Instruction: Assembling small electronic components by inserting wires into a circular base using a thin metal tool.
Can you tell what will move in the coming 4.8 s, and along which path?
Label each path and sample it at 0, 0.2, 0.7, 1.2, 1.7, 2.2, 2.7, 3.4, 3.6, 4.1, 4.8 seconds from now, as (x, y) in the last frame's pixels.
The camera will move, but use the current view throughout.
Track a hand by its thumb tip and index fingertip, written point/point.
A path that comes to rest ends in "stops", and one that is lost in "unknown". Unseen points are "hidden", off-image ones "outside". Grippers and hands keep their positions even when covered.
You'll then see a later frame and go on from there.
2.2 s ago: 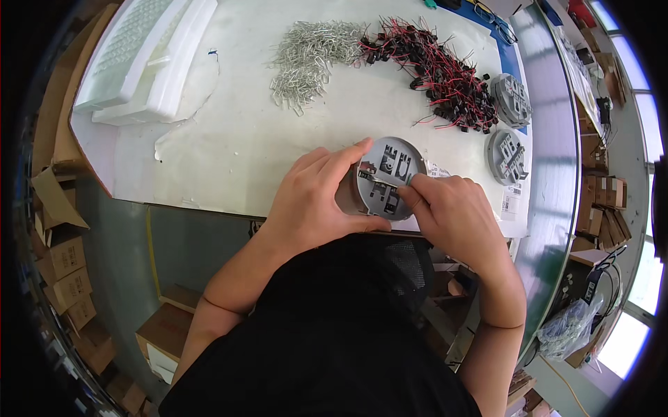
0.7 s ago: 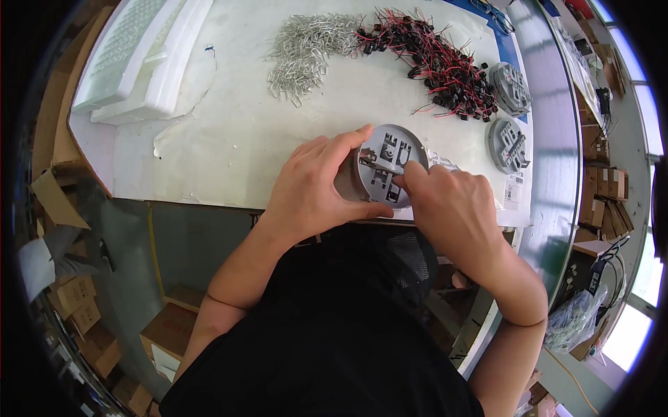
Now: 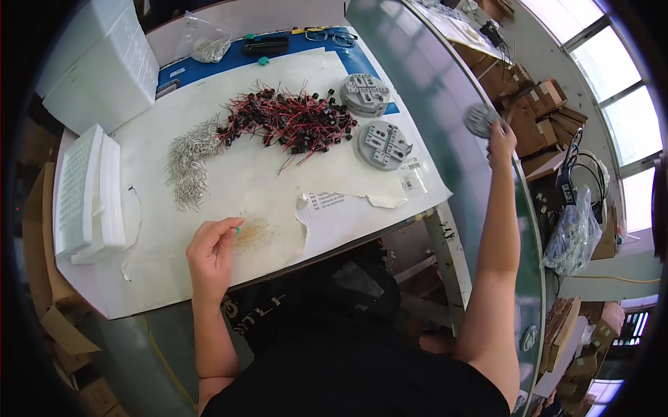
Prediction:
round gray plastic base: (481, 121) (491, 151) (431, 271) stops
round gray plastic base: (383, 145) (383, 145) (378, 148) (269, 232) (268, 227) (258, 240) (258, 240) (277, 226) (276, 223) (276, 223) (270, 231)
thin metal tool: (494, 155) (516, 148) (439, 139) (268, 142) (264, 132) (294, 151) (294, 184) (295, 221) (294, 223) (340, 194) (208, 178)
small green block: (237, 229) (241, 225) (216, 216) (249, 206) (250, 206) hidden hidden hidden (249, 207) (243, 192) (227, 223)
small black component with red wires: hidden hidden hidden hidden hidden hidden (270, 214) hidden hidden hidden (294, 228)
left hand: (237, 230)/(239, 219) (245, 229)/(245, 217) (252, 246)/(228, 214) (289, 261)/(256, 201) (288, 258)/(256, 201) (244, 210)/(232, 191) (263, 228)/(263, 220) (273, 238)/(266, 232) (279, 230)/(262, 215) (286, 225)/(254, 193) (255, 245)/(239, 242)
right hand: (496, 122)/(498, 125) (501, 141)/(506, 151) (397, 150)/(405, 160) (285, 153)/(286, 142) (277, 142)/(269, 130) (277, 175)/(271, 168) (277, 225)/(268, 208) (307, 228)/(305, 219) (306, 230)/(306, 221) (316, 182)/(308, 206) (211, 191)/(223, 183)

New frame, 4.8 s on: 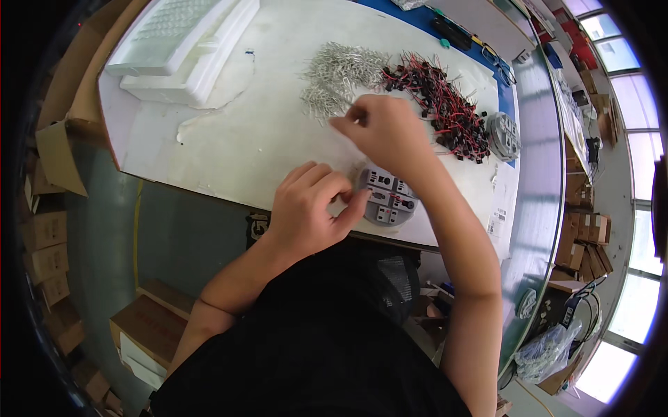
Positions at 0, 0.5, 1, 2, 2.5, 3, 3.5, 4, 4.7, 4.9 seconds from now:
thin metal tool: (347, 102) (395, 112) (392, 112) (421, 139) (439, 143) (427, 151) (439, 153) (461, 152) (402, 182) (384, 191)
small green block: (345, 158) (320, 174) (338, 165) (384, 174) (383, 174) (381, 170) (401, 175) hidden hidden hidden
left hand: (358, 197)/(349, 185) (331, 178)/(324, 163) (343, 176)/(340, 152) (380, 183)/(392, 162) (379, 184)/(390, 162) (376, 180)/(386, 159) (396, 182)/(409, 166) (395, 215)/(418, 162) (372, 225)/(374, 141) (375, 225)/(377, 143)
right hand: (343, 117)/(357, 117) (393, 126)/(400, 123) (389, 133)/(392, 123) (403, 167)/(419, 147) (418, 158)/(424, 162) (410, 158)/(407, 167) (422, 156)/(413, 160) (462, 146)/(436, 154) (403, 193)/(417, 208) (395, 195)/(412, 210)

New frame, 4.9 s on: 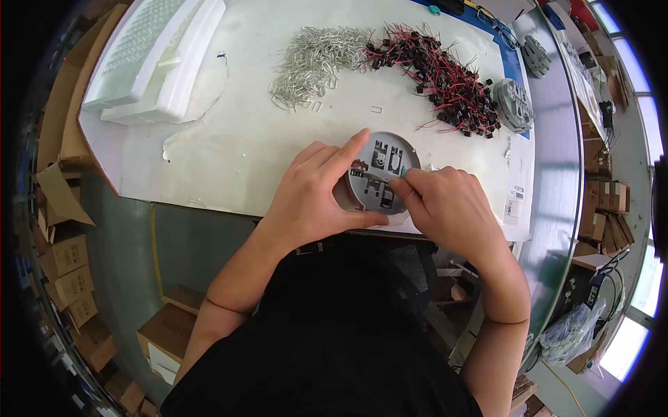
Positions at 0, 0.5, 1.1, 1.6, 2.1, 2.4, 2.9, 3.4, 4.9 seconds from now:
round gray plastic base: (384, 173) (384, 173) (383, 174) (384, 172) (380, 184) (367, 181) (611, 192) (567, 286) (567, 286)
round gray plastic base: (538, 54) (538, 54) (538, 54) (538, 54) (538, 54) (538, 54) (538, 54) (538, 54) (452, 174)
thin metal tool: (384, 179) (384, 181) (379, 179) (371, 175) (381, 180) hidden hidden hidden hidden
small green block: hidden hidden hidden hidden hidden hidden (353, 161) hidden (329, 153)
left hand: (378, 218)/(368, 129) (379, 221)/(369, 130) (378, 220)/(371, 131) (385, 220)/(370, 127) (368, 225)/(366, 132) (340, 222)/(359, 149) (354, 173)/(364, 152) (315, 152)/(318, 142) (341, 172)/(341, 147)
right hand: (396, 184)/(418, 198) (396, 186)/(415, 202) (389, 184)/(406, 198) (387, 180)/(409, 195) (396, 189)/(414, 195) (368, 225)/(378, 182) (573, 168)/(584, 177) (562, 164)/(582, 167) (452, 214)/(474, 156)

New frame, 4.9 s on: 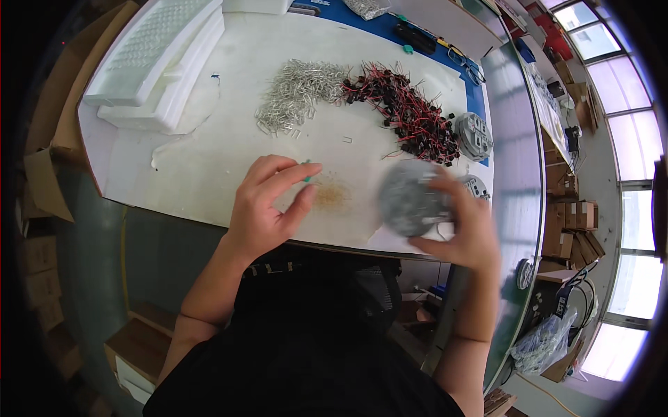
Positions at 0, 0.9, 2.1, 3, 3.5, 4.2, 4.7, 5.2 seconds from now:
round gray plastic base: (414, 198) (348, 202) (353, 204) (358, 209) (359, 206) stops
thin metal tool: hidden (400, 140) (380, 163) (405, 166) (421, 175) (399, 210) (417, 212) (419, 213)
small green block: (307, 175) (326, 171) (335, 175) (352, 179) (362, 181) stops
small black component with red wires: hidden hidden hidden hidden hidden (389, 205) (381, 214) (382, 217)
left hand: (316, 192)/(318, 170) (339, 221)/(339, 172) (337, 186)/(342, 167) (356, 190)/(365, 173) (359, 191)/(372, 166) (376, 209)/(380, 192) (368, 220)/(367, 211) (365, 218)/(369, 209)
right hand: (414, 233)/(434, 182) (372, 163)/(378, 161) (365, 180)/(374, 184) (389, 173)/(389, 174) (414, 182)/(419, 172) (387, 214)/(394, 198) (375, 224)/(383, 208) (377, 226)/(384, 211)

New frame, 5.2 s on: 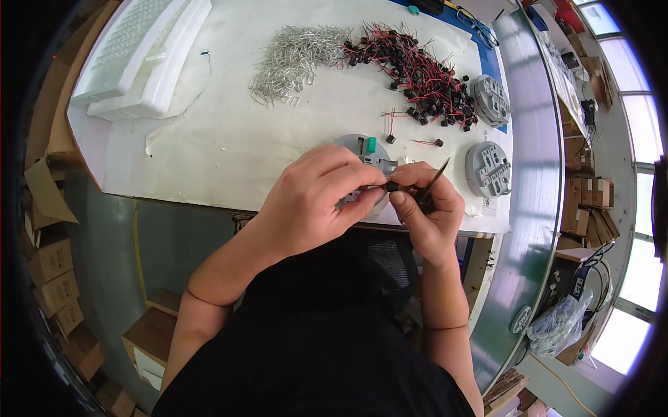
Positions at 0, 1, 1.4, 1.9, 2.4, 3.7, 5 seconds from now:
round gray plastic base: (361, 172) (360, 172) (362, 176) (360, 173) (344, 159) (364, 162) (362, 162)
thin metal tool: (432, 181) (370, 180) (377, 191) (446, 186) (444, 204) (357, 171) (348, 163)
small green block: (369, 145) (369, 145) (369, 145) (369, 145) (310, 143) hidden hidden
left hand: (372, 189)/(376, 178) (355, 186)/(354, 177) (362, 187)/(366, 173) (366, 191)/(368, 162) (356, 203)/(364, 124) (354, 210)/(351, 122) (357, 209)/(352, 120)
right hand: (387, 197)/(394, 180) (391, 192)/(391, 185) (399, 191)/(388, 186) (427, 157)/(400, 182) (465, 163)/(435, 180) (370, 179)/(385, 186) (369, 175)/(381, 179)

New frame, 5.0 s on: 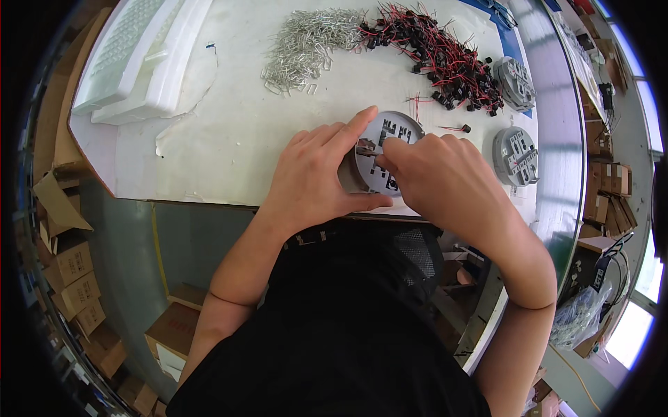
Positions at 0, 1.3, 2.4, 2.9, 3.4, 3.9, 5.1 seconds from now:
round gray plastic base: (389, 153) (391, 150) hidden (578, 231) stops
round gray plastic base: (517, 156) (517, 156) (517, 156) (495, 153) (386, 168) (386, 163) (385, 161)
thin metal tool: (373, 153) (383, 161) hidden hidden (482, 125) (484, 180) (409, 190)
small green block: hidden hidden (328, 150) (350, 132) (375, 131) hidden (378, 138)
small black component with red wires: (466, 128) (466, 128) (466, 128) (464, 129) (462, 131) (423, 172) hidden
left hand: (383, 202)/(375, 108) (363, 187)/(366, 116) (339, 156)/(340, 142) (372, 188)/(361, 121) (387, 195)/(382, 113) (411, 174)/(404, 163) (384, 174)/(388, 129)
right hand: (395, 166)/(408, 170) (399, 183)/(416, 170) (567, 169)/(562, 180) (509, 163)/(512, 185) (461, 134)/(460, 130) (418, 179)/(425, 161) (424, 179)/(412, 164)

